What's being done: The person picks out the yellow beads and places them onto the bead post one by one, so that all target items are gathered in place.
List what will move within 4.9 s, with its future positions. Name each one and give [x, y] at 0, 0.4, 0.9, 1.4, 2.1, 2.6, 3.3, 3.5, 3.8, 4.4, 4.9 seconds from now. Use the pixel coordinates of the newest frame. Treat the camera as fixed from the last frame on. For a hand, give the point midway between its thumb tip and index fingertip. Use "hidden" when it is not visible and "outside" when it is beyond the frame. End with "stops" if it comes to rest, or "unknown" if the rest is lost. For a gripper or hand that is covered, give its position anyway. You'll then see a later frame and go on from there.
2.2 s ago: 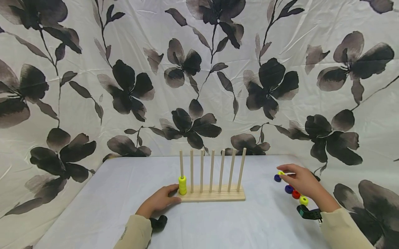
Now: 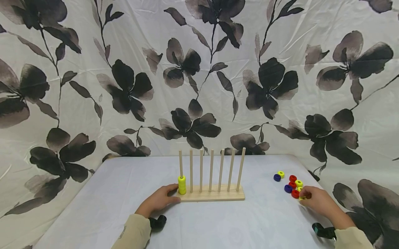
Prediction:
yellow bead: [302, 200] [302, 201] [298, 198] [289, 190] [277, 182] [270, 175] [262, 167] [261, 165] [258, 161] [250, 156] [241, 153]
right hand: [292, 199] [293, 200] [289, 197] [279, 190] [266, 182] [260, 175] [254, 167] [253, 165] [251, 161] [243, 156] [235, 154]

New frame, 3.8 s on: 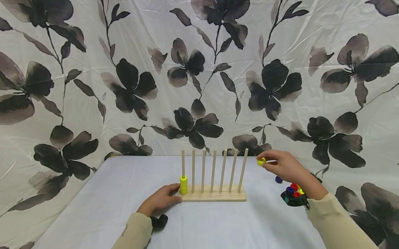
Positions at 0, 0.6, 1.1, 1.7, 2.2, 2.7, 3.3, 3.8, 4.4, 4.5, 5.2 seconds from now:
yellow bead: [261, 162] [253, 157] [245, 154] [235, 149] [228, 146] [220, 143] [211, 142] [203, 144] [195, 144] [193, 144] [186, 146]
right hand: [253, 162] [245, 157] [238, 155] [228, 151] [220, 147] [212, 144] [204, 143] [196, 145] [188, 145] [187, 145] [179, 146]

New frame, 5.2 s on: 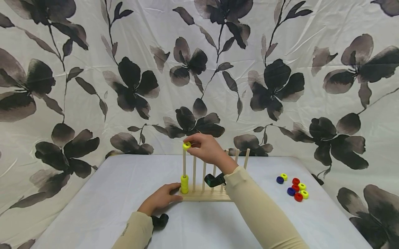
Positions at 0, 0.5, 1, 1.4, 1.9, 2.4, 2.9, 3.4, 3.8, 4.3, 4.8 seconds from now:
yellow bead: [187, 146] [185, 147] [185, 174] stops
right hand: [181, 146] [178, 147] [178, 149] [178, 148] [182, 147] [192, 146] [205, 147] [221, 148] [235, 150] [252, 155] [267, 164]

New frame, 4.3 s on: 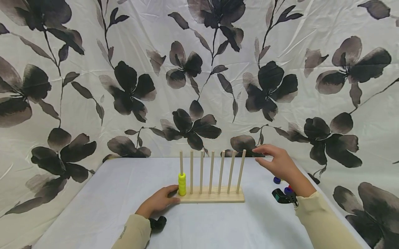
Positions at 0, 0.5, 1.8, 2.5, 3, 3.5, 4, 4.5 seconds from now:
right hand: [248, 155] [263, 164] [285, 182] [291, 189] [293, 193] stops

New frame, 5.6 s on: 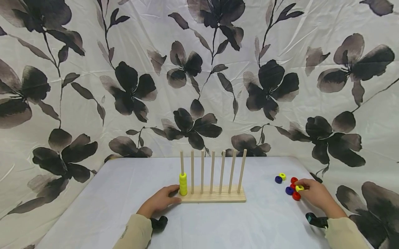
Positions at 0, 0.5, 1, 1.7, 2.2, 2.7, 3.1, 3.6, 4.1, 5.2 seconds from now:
yellow bead: [300, 188] [292, 186] [283, 182] [273, 181] [268, 179] [262, 177] [257, 175] [251, 173] [242, 171] [221, 163]
right hand: [290, 187] [281, 185] [272, 182] [263, 181] [259, 179] [252, 177] [248, 175] [242, 173] [233, 172] [213, 164]

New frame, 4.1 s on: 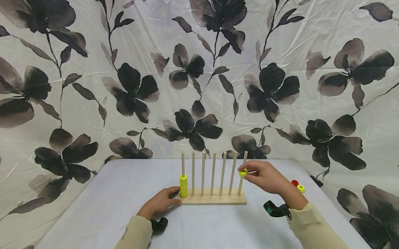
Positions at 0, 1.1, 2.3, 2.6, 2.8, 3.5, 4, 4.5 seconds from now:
yellow bead: [243, 173] [223, 165] [199, 156] [194, 155] [191, 153] [186, 148] [183, 150] [183, 150]
right hand: [234, 173] [214, 166] [192, 156] [187, 155] [184, 153] [179, 148] [177, 149] [176, 150]

